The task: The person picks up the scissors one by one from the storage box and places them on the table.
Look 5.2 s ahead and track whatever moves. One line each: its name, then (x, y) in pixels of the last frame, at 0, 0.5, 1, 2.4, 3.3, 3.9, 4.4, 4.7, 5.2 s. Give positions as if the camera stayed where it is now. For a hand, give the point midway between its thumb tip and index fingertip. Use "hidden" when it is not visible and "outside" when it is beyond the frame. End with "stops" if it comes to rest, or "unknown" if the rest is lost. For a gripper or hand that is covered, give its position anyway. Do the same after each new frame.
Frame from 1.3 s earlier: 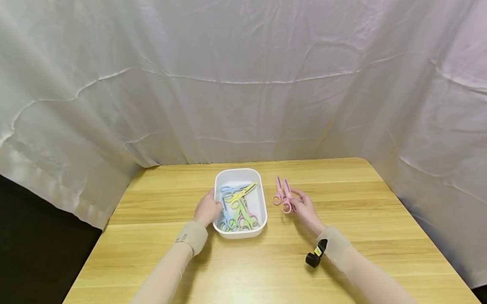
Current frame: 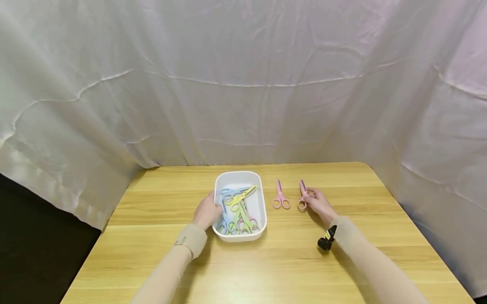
right hand: (305, 194) (304, 193) (304, 194) (305, 196) (304, 197) (305, 196) (306, 192) (305, 187) (297, 179)

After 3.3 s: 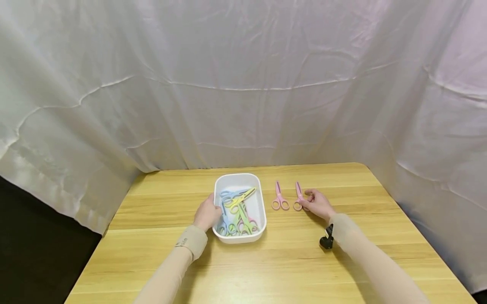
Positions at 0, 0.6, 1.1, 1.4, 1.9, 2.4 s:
right hand: (303, 197) (304, 197) (305, 193) (304, 188) (296, 179) (285, 174)

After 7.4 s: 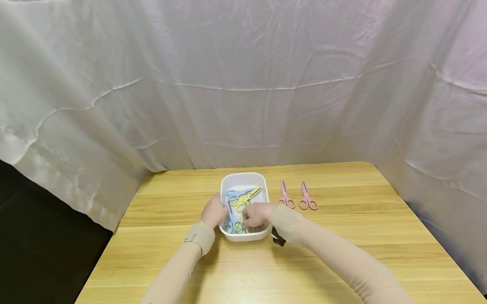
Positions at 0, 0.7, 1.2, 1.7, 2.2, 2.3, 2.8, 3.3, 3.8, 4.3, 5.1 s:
light green scissors: (250, 216) (248, 214) (248, 211) (246, 208) (246, 203) (246, 202) (248, 199) (249, 198) (251, 198) (253, 195) (262, 195)
right hand: (248, 226) (244, 222) (242, 218) (241, 212) (242, 205) (242, 203) (246, 199) (248, 197) (249, 199) (254, 194) (265, 191)

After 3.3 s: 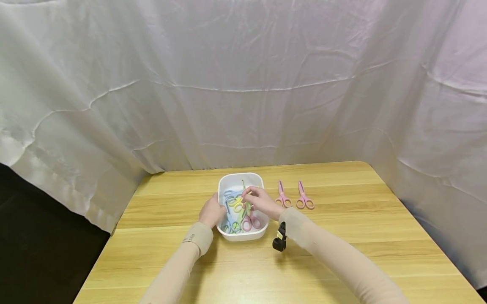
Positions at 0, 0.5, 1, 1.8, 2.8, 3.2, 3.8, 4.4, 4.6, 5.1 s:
light green scissors: (247, 198) (249, 197) (250, 195) (259, 194) (284, 196) (295, 197) (311, 194) (328, 194) stops
right hand: (245, 197) (247, 199) (251, 194) (262, 191) (288, 192) (297, 194) (314, 191) (328, 191) stops

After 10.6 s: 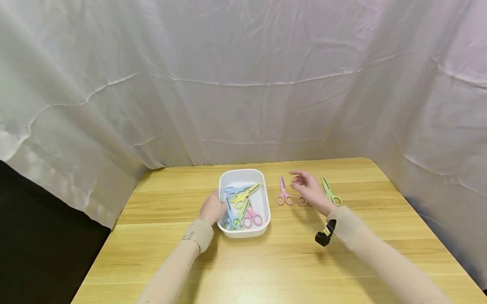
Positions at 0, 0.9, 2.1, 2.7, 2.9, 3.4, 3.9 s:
right hand: (292, 179) (247, 199) (240, 216) (239, 221) (239, 222) stops

